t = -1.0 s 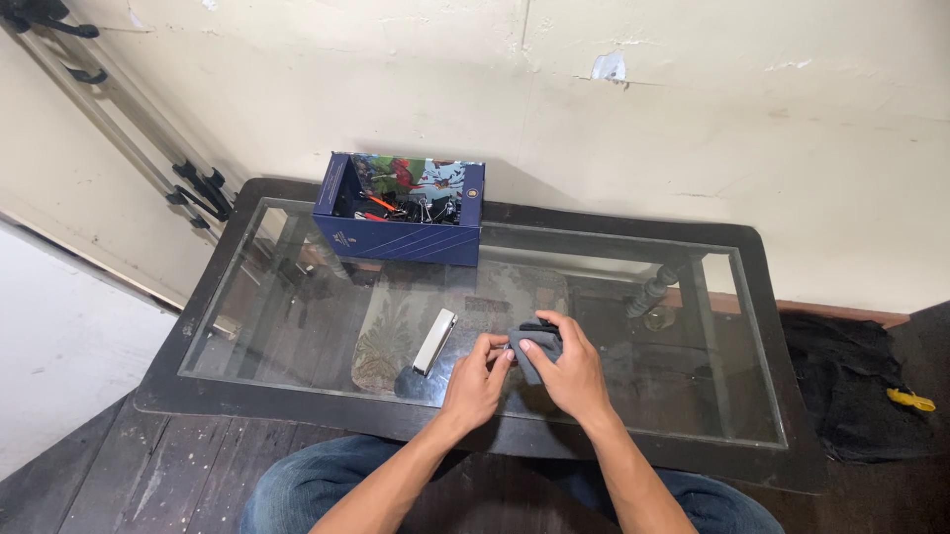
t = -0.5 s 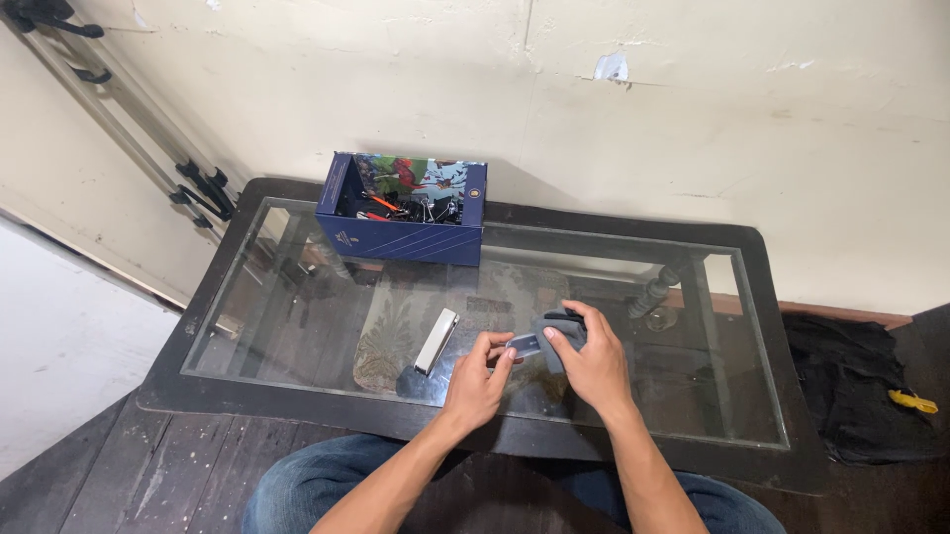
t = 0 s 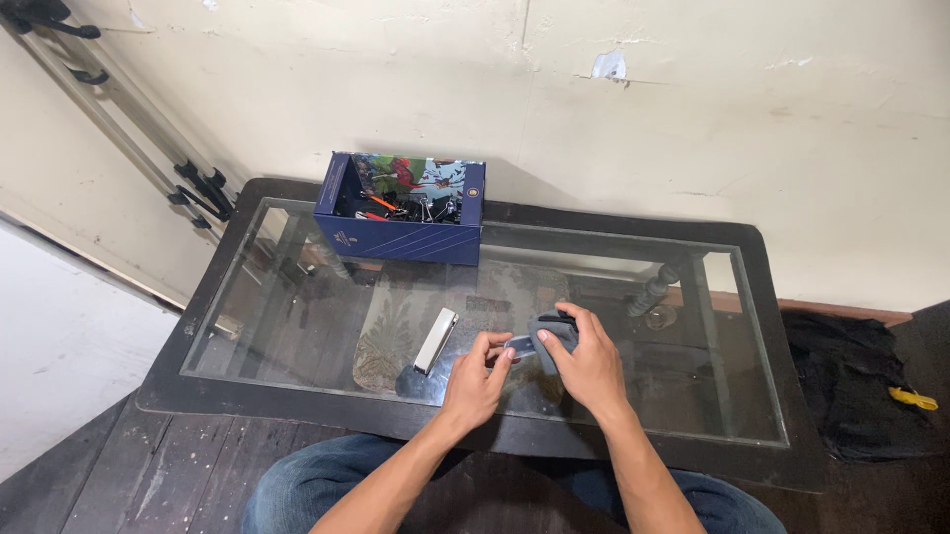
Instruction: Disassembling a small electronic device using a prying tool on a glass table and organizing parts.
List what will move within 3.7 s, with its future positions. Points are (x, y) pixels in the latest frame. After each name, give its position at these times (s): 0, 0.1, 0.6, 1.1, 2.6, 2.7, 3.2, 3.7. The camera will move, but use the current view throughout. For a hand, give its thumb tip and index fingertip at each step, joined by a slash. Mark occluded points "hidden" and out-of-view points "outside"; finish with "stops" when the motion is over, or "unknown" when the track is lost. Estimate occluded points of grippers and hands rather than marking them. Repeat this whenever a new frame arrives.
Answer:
folded gray cloth: (554, 335) (551, 338) (571, 326) (537, 343) (545, 333) (527, 343) (575, 321) (533, 346)
slim translucent plastic piece: (521, 347) (520, 346) (529, 341) (505, 348) (514, 342) (503, 348) (530, 327) hidden
right hand: (541, 334)/(556, 307) (539, 338)/(553, 308) (560, 329)/(576, 300) (527, 344)/(539, 314) (536, 331)/(554, 305) (517, 344)/(535, 317) (567, 319)/(585, 297) (527, 343)/(536, 318)

